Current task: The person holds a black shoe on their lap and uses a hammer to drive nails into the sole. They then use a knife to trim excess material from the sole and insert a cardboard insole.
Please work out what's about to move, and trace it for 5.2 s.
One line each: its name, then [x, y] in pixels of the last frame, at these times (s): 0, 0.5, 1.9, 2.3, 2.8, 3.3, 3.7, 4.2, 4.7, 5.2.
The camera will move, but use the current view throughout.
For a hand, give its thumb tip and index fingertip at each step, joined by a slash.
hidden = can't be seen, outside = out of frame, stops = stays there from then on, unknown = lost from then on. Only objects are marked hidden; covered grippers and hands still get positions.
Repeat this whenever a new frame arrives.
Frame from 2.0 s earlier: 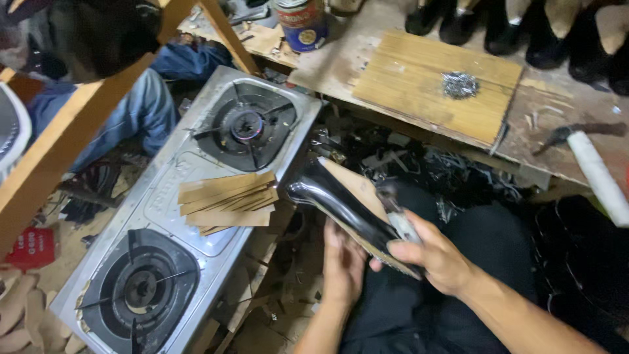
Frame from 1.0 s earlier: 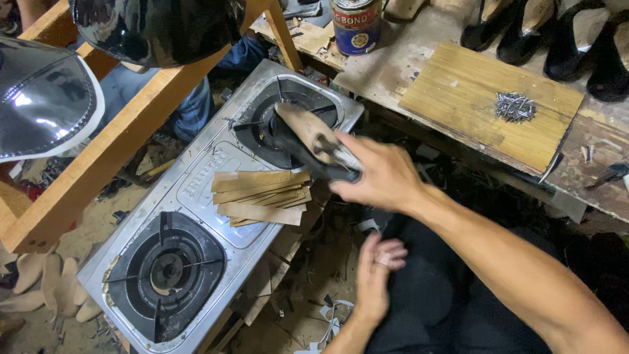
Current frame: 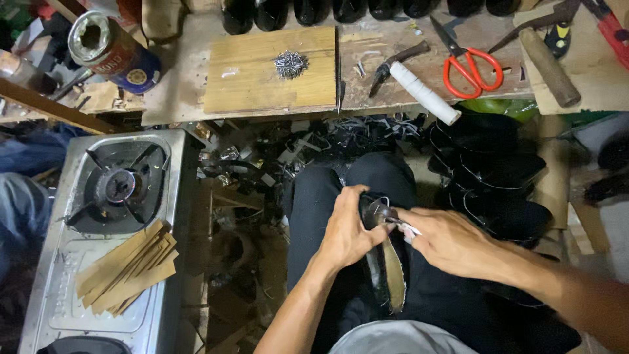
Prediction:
black shoe on a last: [386, 261] [384, 258] [387, 261] [390, 264] [389, 267] [386, 268] [383, 271] [379, 270] [351, 246] [330, 226]
pincers with white-wrapped handles: [401, 225] [389, 231] [393, 231] [399, 235] [393, 241] [392, 240] [388, 249] [383, 248] [374, 253] [340, 241]
left hand: [387, 227]/[364, 187] [373, 217]/[370, 190] [382, 215]/[384, 193] [383, 216]/[385, 199] [377, 221]/[379, 203] [367, 231]/[375, 209] [364, 231]/[371, 210] [346, 204]/[363, 208] [319, 213]/[334, 204] [324, 229]/[317, 206]
right hand: [415, 240]/[385, 210] [407, 246]/[392, 208] [408, 249]/[403, 206] [412, 256]/[410, 215] [408, 258]/[407, 217] [397, 249]/[406, 254] [394, 251]/[407, 256] [391, 254]/[406, 255] [383, 261]/[381, 266] [375, 250]/[353, 212]

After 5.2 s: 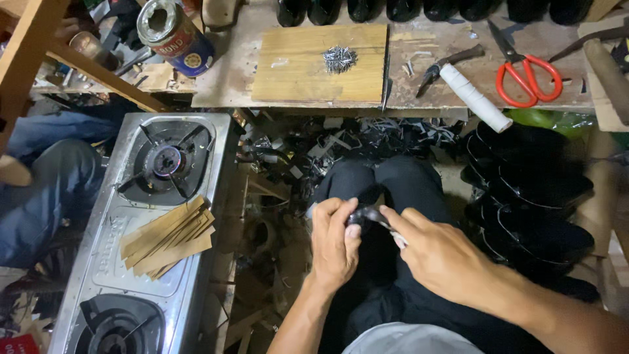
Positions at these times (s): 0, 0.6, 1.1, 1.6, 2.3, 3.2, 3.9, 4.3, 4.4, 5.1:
black shoe on a last: [364, 221] [362, 214] [363, 218] [362, 218] [393, 197] [394, 196] [396, 198] [397, 195] stops
pincers with white-wrapped handles: [391, 231] [373, 239] [375, 253] [376, 260] [447, 294] [442, 285] stops
hammer with white-wrapped handle: [467, 90] [467, 90] [467, 90] [467, 90] [467, 90] [461, 84] [404, 232] [388, 236] [406, 260] [442, 227]
left hand: [357, 223]/[352, 200] [349, 220]/[344, 199] [351, 232]/[352, 209] [354, 236]/[355, 216] [365, 230]/[347, 186] [366, 227]/[360, 200] [368, 230]/[344, 194] [363, 230]/[344, 196] [364, 228]/[341, 195] [368, 227]/[345, 195]
right hand: [405, 250]/[386, 210] [379, 256]/[367, 219] [376, 269]/[372, 243] [375, 269]/[374, 243] [437, 280]/[425, 251] [456, 92]/[461, 68] [397, 257]/[400, 233] [384, 255]/[384, 218] [384, 261]/[387, 233] [415, 238]/[418, 227]

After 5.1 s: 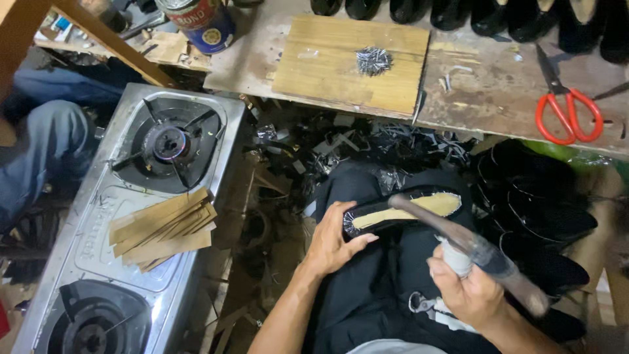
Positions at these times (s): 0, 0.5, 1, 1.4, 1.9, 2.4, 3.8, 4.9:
black shoe on a last: [403, 210] [403, 205] [403, 207] [399, 207] [384, 200] [383, 203] [387, 204] [397, 208]
hammer with white-wrapped handle: [460, 258] [617, 290] [502, 247] [461, 227] hidden hidden hidden outside
left hand: [374, 240]/[353, 202] [386, 234]/[386, 181] [387, 230]/[384, 185] [388, 235]/[383, 187] [452, 217]/[425, 182] [452, 219]/[426, 178] [448, 221]/[425, 179] [391, 237]/[387, 182]
right hand: [423, 259]/[427, 249] [529, 271]/[511, 267] [458, 243]/[468, 224] [444, 239]/[455, 226] outside/[280, 317] outside/[252, 323] [285, 344]/[252, 311] [543, 267]/[548, 240]

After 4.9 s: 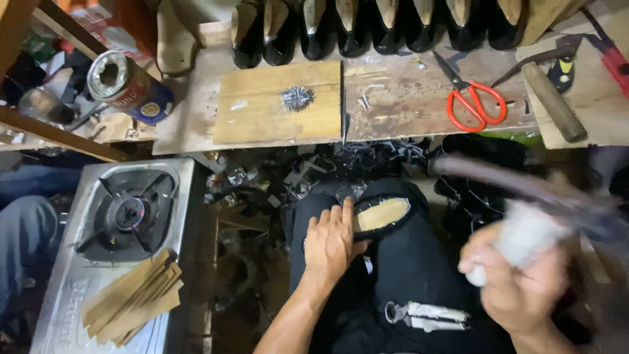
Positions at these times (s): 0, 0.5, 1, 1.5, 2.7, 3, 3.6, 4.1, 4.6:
hammer with white-wrapped handle: [521, 231] [451, 213] [415, 207] [411, 212] [404, 214] [402, 217] [402, 216] [400, 215] [409, 207]
brown cardboard strip: hidden hidden hidden hidden hidden hidden [122, 275] [103, 220] [336, 224]
left hand: [364, 248]/[347, 198] [372, 255]/[350, 202] [282, 285]/[272, 271] [133, 295]/[134, 292] [115, 302]/[116, 296] [122, 301]/[111, 287] [109, 294]/[112, 277] [102, 226]/[76, 213] [311, 233]/[319, 216]
right hand: [480, 248]/[482, 220] [438, 238]/[445, 218] [406, 229]/[414, 203] [404, 234]/[412, 207] [397, 237]/[406, 209] [395, 239]/[404, 210] [395, 240]/[406, 211] [393, 238]/[403, 210] [392, 228]/[402, 219]

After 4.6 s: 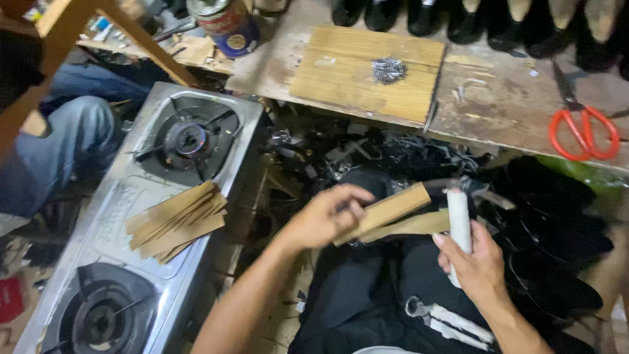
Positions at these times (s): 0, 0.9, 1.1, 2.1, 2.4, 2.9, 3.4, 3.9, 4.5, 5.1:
black shoe on a last: [405, 226] [416, 219] [410, 219] [406, 220] [407, 219] [400, 219] [398, 222] [405, 229] [414, 243] [407, 233]
hammer with white-wrapped handle: [459, 218] [492, 207] [485, 202] [485, 205] [508, 237] [495, 269] [492, 252] [530, 222] [521, 124] [530, 136]
brown cardboard strip: [385, 211] [419, 218] [413, 217] [410, 220] [412, 218] [404, 219] [402, 223] [411, 232] [415, 230] [420, 228]
left hand: [358, 213]/[370, 199] [360, 207]/[364, 204] [357, 207]/[368, 204] [373, 219]/[367, 207] [372, 218]/[366, 207] [370, 220]/[364, 209] [365, 226]/[359, 212] [371, 234]/[370, 219] [411, 278]/[436, 241] [418, 263]/[396, 190]
right hand: [435, 234]/[446, 229] [463, 218]/[473, 202] [455, 213]/[468, 197] [455, 220]/[474, 210] [483, 255]/[500, 229] [468, 269]/[479, 265] [474, 273]/[483, 272] [511, 241]/[529, 225] [513, 123]/[520, 107] [570, 129]/[583, 104]

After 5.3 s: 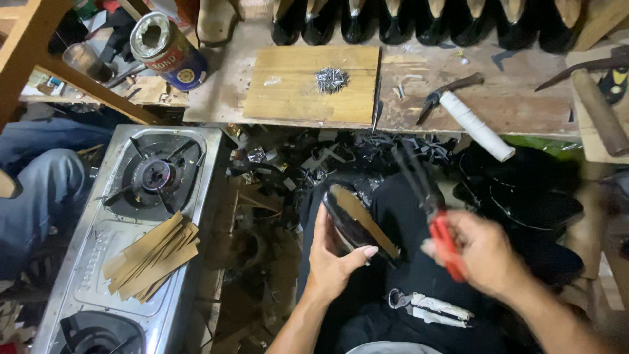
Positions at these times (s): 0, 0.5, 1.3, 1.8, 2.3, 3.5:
black shoe on a last: [358, 224] [359, 236] [368, 244] [373, 286] [386, 298] [401, 251]
red-handled scissors: [433, 214] [396, 269] [401, 274] [511, 110] [508, 100] [508, 100]
brown cardboard strip: [367, 222] [365, 233] [373, 238] [376, 286] [387, 300] [396, 246]
left hand: [374, 250]/[335, 196] [381, 264]/[347, 216] [389, 278]/[359, 221] [350, 277]/[372, 240] [359, 275]/[386, 236] [376, 284]/[388, 269]
right hand: [427, 247]/[435, 223] [401, 295]/[409, 258] [404, 290]/[410, 269] [515, 112]/[533, 113] [405, 237]/[394, 232] [418, 207]/[420, 199]

